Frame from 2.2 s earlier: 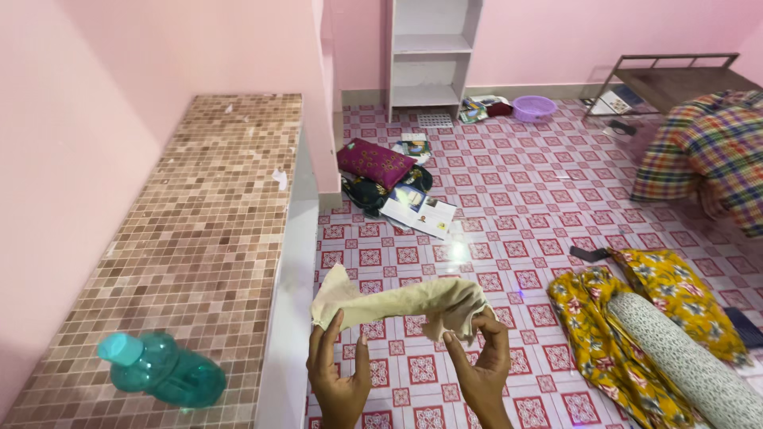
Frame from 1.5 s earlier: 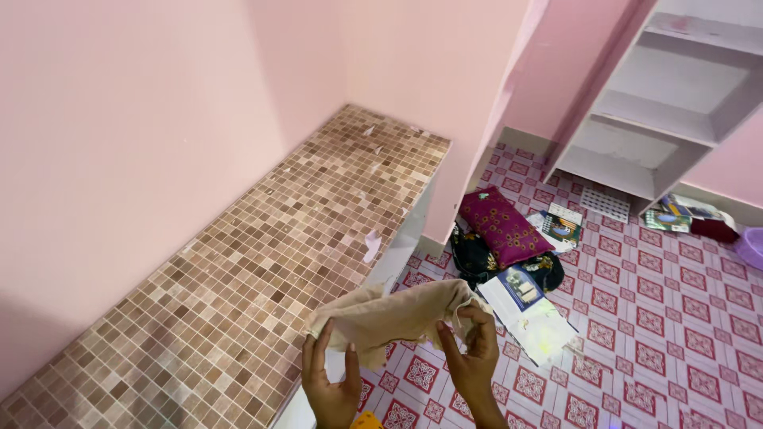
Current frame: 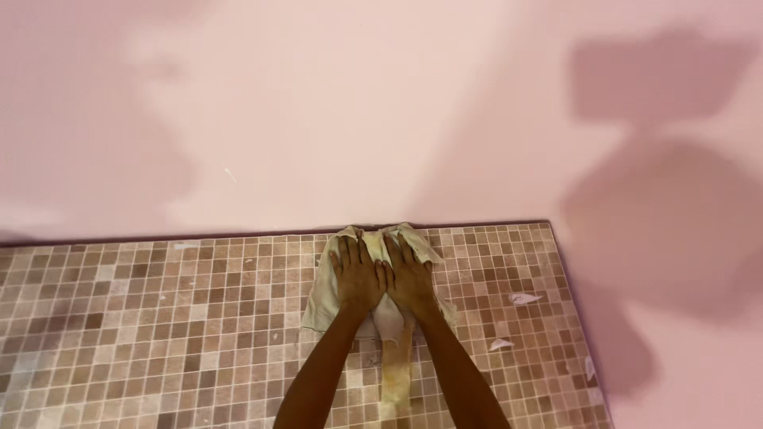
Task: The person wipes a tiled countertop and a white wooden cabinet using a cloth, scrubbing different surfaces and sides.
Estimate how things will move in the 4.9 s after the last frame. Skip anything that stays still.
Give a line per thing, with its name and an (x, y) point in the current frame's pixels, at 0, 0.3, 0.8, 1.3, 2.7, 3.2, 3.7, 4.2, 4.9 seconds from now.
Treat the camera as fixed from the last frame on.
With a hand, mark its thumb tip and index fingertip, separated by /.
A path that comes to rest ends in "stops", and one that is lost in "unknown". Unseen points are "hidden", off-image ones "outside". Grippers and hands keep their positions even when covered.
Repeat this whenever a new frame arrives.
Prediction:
beige cleaning cloth: (381, 284) (380, 271) (382, 337) (408, 400) (431, 417) outside (145, 363) (112, 302) outside
left hand: (380, 262)/(356, 234) (379, 244)/(352, 220) (383, 314)/(360, 286) (408, 386)/(378, 351) (437, 408)/(423, 362) outside (135, 346)/(94, 328) (102, 279)/(72, 252) outside
right hand: (383, 263)/(389, 235) (384, 246)/(387, 219) (387, 317)/(393, 286) (414, 385)/(420, 347) (442, 395)/(463, 361) outside/(258, 396) (144, 335)/(161, 294) (113, 273)/(143, 242) outside

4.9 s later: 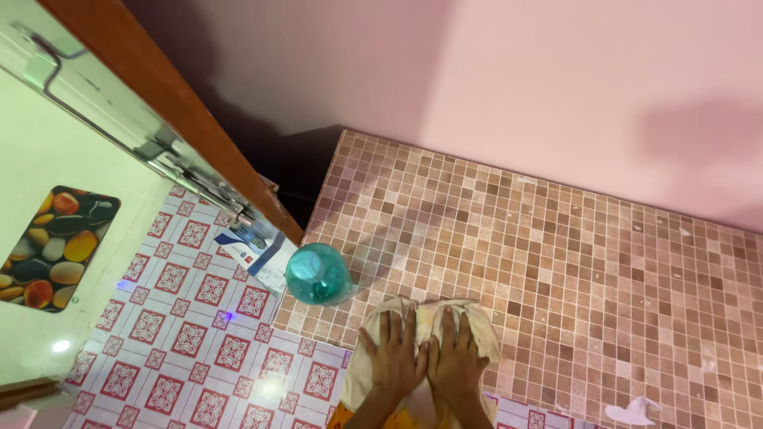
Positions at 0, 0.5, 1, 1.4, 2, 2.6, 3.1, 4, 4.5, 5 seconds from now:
beige cleaning cloth: (423, 355) (427, 270) (365, 195) (405, 217) (474, 368) (501, 249) (511, 276) (608, 327) (619, 273) (653, 380)
left hand: (426, 345)/(411, 310) (424, 250)/(399, 225) (349, 181)/(322, 180) (400, 201)/(374, 181) (480, 373)/(480, 337) (505, 231)/(504, 202) (517, 263)/(508, 233) (619, 317)/(622, 288) (626, 251)/(619, 228) (659, 371)/(650, 334)
right hand: (432, 340)/(450, 311) (428, 247)/(439, 219) (352, 175)/(346, 150) (401, 199)/(402, 174) (486, 366)/(509, 346) (508, 229)/(526, 209) (519, 262)/(530, 240) (618, 312)/(639, 294) (627, 248)/(642, 234) (663, 367)/(681, 343)

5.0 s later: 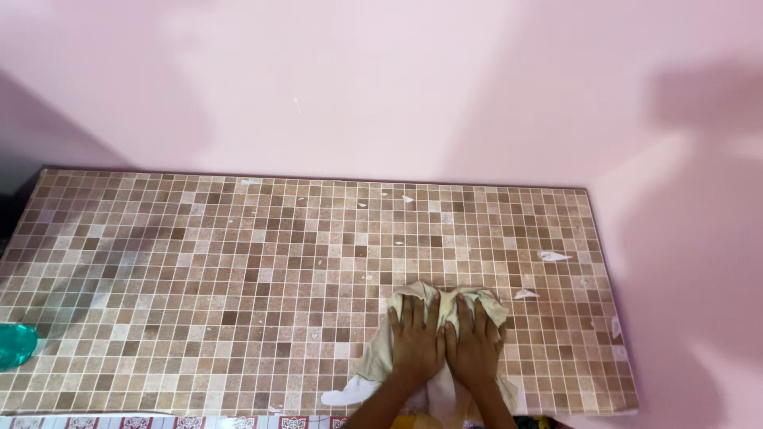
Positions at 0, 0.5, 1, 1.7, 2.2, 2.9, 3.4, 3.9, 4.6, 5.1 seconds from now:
beige cleaning cloth: (439, 343) (478, 361) (498, 253) (519, 334) (554, 423) (543, 270) (547, 285) (495, 417) outside outside
left hand: (442, 333)/(433, 297) (485, 350)/(481, 315) (499, 239)/(489, 208) (521, 327)/(508, 295) (568, 425)/(565, 384) (543, 260)/(533, 230) (543, 274)/(532, 245) (492, 421)/(473, 388) outside outside
right hand: (448, 327)/(462, 299) (489, 339)/(510, 315) (498, 230)/(508, 206) (521, 314)/(526, 287) (559, 409)/(590, 386) (545, 248)/(556, 220) (547, 262)/(560, 236) (489, 403)/(484, 362) outside outside/(237, 422)

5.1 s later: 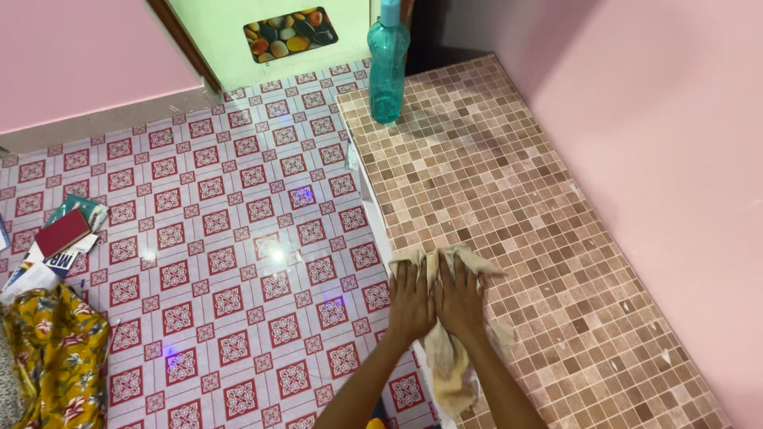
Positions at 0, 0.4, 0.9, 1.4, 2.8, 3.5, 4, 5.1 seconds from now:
beige cleaning cloth: (444, 307) (458, 318) (428, 229) (428, 255) (411, 234) (450, 233) (474, 163) (457, 288)
left hand: (431, 292)/(421, 262) (448, 316)/(439, 285) (413, 226)/(400, 199) (409, 256)/(396, 226) (407, 238)/(412, 240) (458, 233)/(442, 205) (474, 148)/(468, 125) (467, 293)/(462, 263)
right hand: (437, 285)/(444, 257) (450, 303)/(452, 269) (412, 213)/(412, 180) (417, 249)/(420, 225) (381, 219)/(382, 194) (461, 226)/(468, 201) (479, 154)/(493, 136) (471, 290)/(486, 264)

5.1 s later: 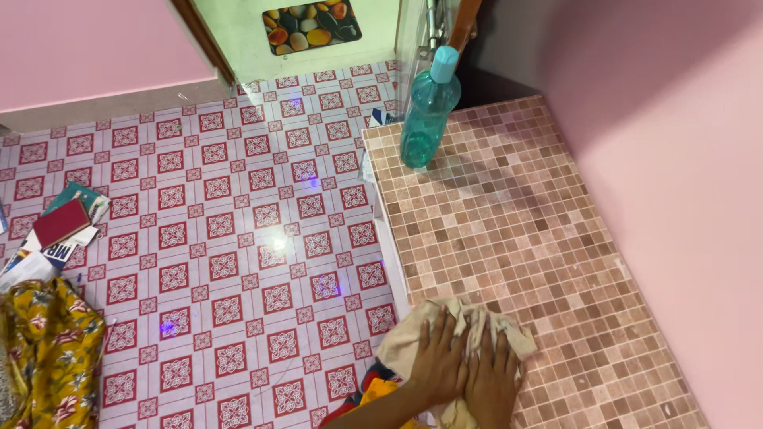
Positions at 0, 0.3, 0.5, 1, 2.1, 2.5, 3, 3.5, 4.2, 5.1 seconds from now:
beige cleaning cloth: (455, 353) (474, 388) (462, 407) (441, 411) (404, 345) outside (413, 323) outside (490, 329) (480, 321)
left hand: (466, 361)/(462, 324) (467, 401)/(466, 363) (457, 409)/(459, 365) (445, 410)/(443, 365) (406, 340)/(396, 311) outside/(383, 397) (416, 313)/(404, 286) outside (502, 327)/(497, 294) (491, 317)/(484, 284)
right hand: (471, 355)/(488, 328) (471, 397)/(490, 368) (463, 398)/(482, 368) (456, 398)/(478, 370) (413, 336)/(431, 309) (399, 424)/(421, 392) (422, 309)/(439, 285) outside (506, 322)/(521, 298) (496, 313)/(511, 291)

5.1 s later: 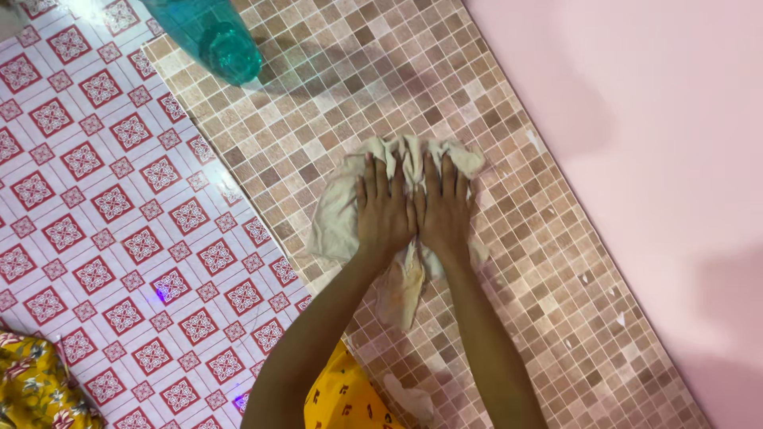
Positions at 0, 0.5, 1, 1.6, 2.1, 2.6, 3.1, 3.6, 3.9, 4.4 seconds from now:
beige cleaning cloth: (401, 205) (427, 272) (461, 145) (435, 304) (467, 284) (517, 209) (462, 287) (448, 350) (502, 309) (559, 279)
left hand: (412, 197)/(396, 157) (443, 265)/(438, 230) (480, 132)/(475, 94) (449, 303)/(453, 267) (486, 286)/(497, 252) (540, 204)/(552, 169) (479, 288)/(494, 254) (460, 350)/(482, 320) (516, 309)/(538, 279) (576, 285)/(597, 254)
right hand: (418, 189)/(431, 156) (449, 260)/(465, 229) (483, 130)/(507, 105) (457, 301)/(479, 278) (487, 283)/(514, 264) (539, 205)/(567, 194) (478, 289)/(506, 276) (466, 351)/(494, 338) (520, 309)/(551, 300) (578, 282)/(612, 278)

